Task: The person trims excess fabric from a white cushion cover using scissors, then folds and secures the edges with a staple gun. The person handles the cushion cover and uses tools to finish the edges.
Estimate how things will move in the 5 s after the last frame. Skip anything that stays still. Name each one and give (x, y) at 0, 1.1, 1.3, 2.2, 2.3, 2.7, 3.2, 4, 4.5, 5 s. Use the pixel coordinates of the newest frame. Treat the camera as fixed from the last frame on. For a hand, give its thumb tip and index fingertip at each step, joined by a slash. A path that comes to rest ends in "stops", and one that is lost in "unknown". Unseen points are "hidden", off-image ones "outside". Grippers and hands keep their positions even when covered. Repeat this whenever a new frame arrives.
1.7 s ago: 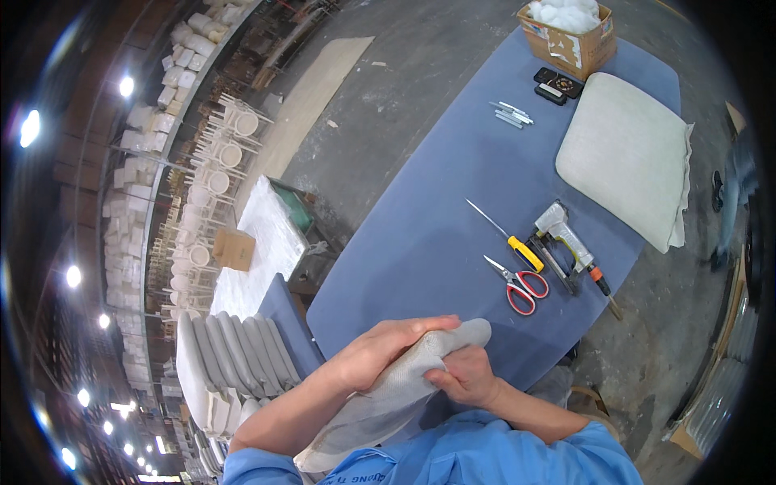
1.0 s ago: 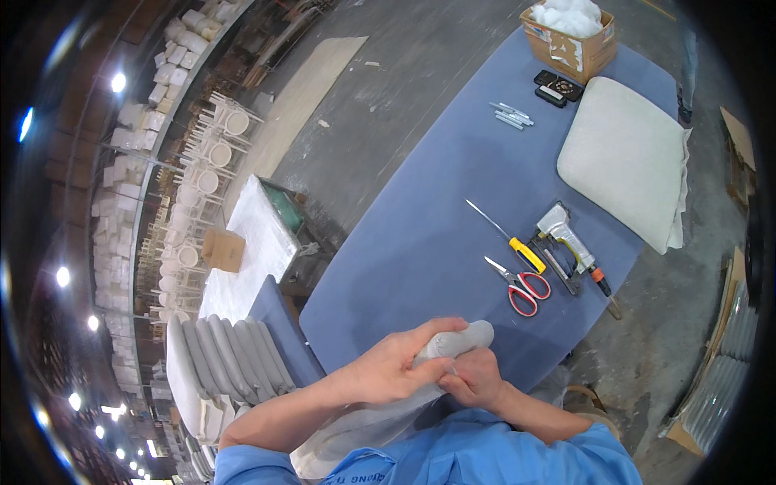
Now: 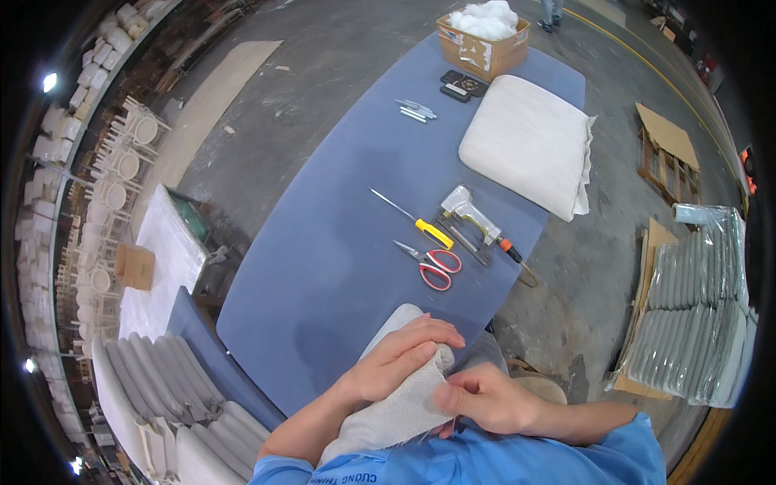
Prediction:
white fabric-covered cushion: (398, 410) (386, 396) (377, 392) (367, 387) (372, 372) (372, 369) (362, 355) (342, 354) (344, 358) (346, 365)
left hand: (434, 348)/(457, 345) (430, 350)/(452, 356) (420, 357)/(441, 357) (409, 343)/(443, 377) (400, 310)/(450, 352) (433, 311)/(471, 307) (386, 311)/(408, 322) (372, 332)/(385, 336) (368, 338)/(383, 340) (367, 345)/(383, 345)
right hand: (430, 390)/(425, 417) (380, 401)/(413, 433) (365, 405)/(408, 433) (348, 400)/(371, 411) (348, 398)/(370, 411) (347, 403)/(360, 404) (342, 397)/(346, 394) (321, 383)/(329, 388) (330, 384)/(331, 391) (343, 388)/(335, 384)

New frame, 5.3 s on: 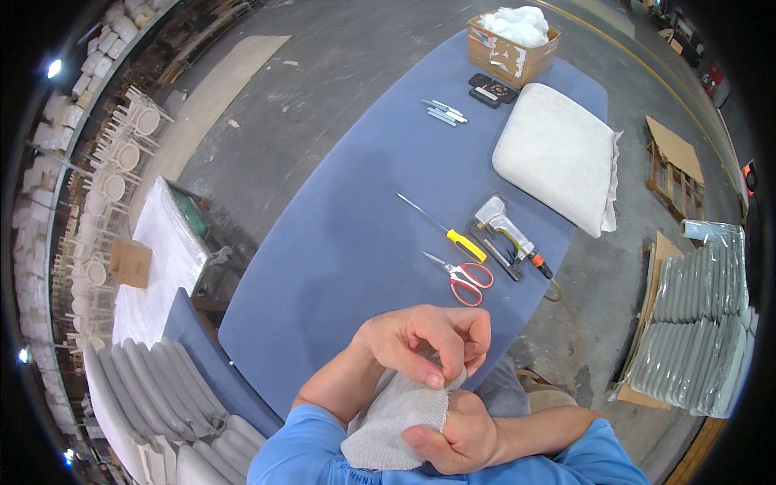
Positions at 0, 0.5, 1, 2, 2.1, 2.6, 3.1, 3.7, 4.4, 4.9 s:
white fabric-covered cushion: (400, 410) (391, 414) (384, 419) (380, 426) (382, 425) (354, 429) (361, 428) (369, 427) (378, 423) (367, 409)
left hand: (436, 389)/(444, 386) (428, 396)/(420, 392) (418, 394)/(417, 391) (427, 378)/(444, 348) (428, 378)/(445, 342) (407, 355)/(391, 313) (402, 356)/(388, 322) (394, 356)/(367, 352) (416, 350)/(382, 348) (410, 332)/(379, 329)
right hand: (408, 436)/(390, 428) (403, 452)/(364, 430) (394, 459)/(352, 435) (413, 406)/(406, 400) (413, 404)/(406, 399) (383, 388)/(383, 386) (417, 372)/(425, 366) (402, 353)/(384, 329) (495, 231)/(503, 216) (500, 227)/(508, 208)

